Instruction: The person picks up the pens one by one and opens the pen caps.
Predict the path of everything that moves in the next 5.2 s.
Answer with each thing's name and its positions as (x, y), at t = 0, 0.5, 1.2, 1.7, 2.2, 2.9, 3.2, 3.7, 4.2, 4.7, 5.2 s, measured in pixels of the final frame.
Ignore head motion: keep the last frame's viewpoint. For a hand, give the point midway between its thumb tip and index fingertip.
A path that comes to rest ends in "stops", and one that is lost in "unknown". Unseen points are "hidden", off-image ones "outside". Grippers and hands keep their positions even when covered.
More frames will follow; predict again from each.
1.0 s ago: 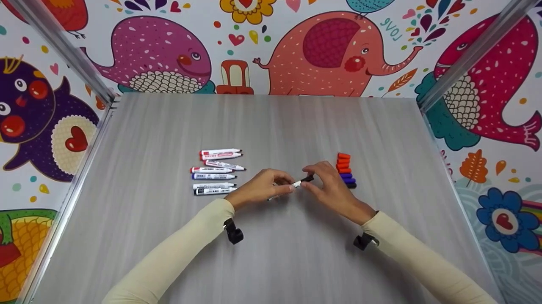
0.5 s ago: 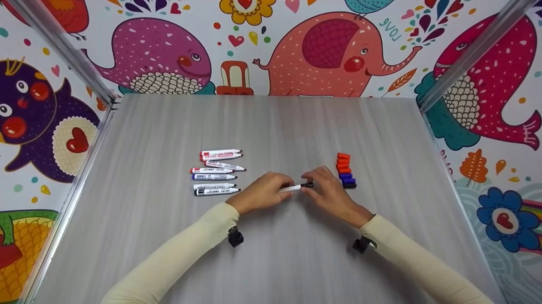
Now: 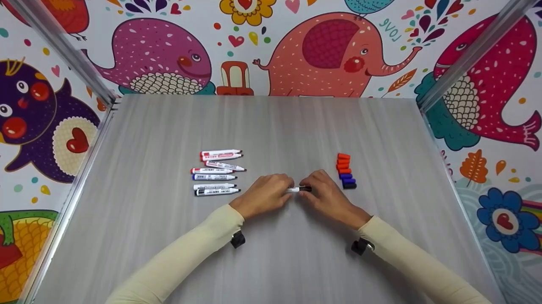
white marker with black tip: (282, 192) (281, 193) (282, 192) (282, 191) (282, 193) (282, 193) (282, 193) (281, 195) (280, 196) (260, 184) (259, 185)
black marker cap: (306, 188) (304, 189) (305, 191) (304, 191) (304, 193) (302, 193) (302, 193) (301, 195) (300, 197) (323, 189) (326, 185)
left hand: (290, 197) (290, 196) (295, 197) (296, 198) (296, 200) (296, 200) (296, 200) (297, 200) (295, 200) (273, 189) (266, 191)
right hand: (300, 194) (298, 196) (297, 198) (296, 200) (297, 201) (298, 201) (298, 202) (297, 204) (296, 205) (317, 195) (320, 191)

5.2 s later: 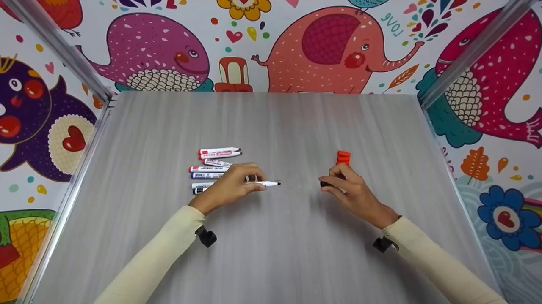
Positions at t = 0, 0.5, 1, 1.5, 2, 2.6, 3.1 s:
white marker with black tip: (258, 184) (245, 185) (233, 192) (223, 195) (219, 196) stops
black marker cap: (326, 183) (333, 183) (338, 186) (343, 188) (348, 188) stops
left hand: (266, 190) (254, 192) (243, 197) (232, 200) (229, 200) (227, 200) (224, 198)
right hand: (320, 190) (328, 189) (336, 193) (341, 195) (347, 194) stops

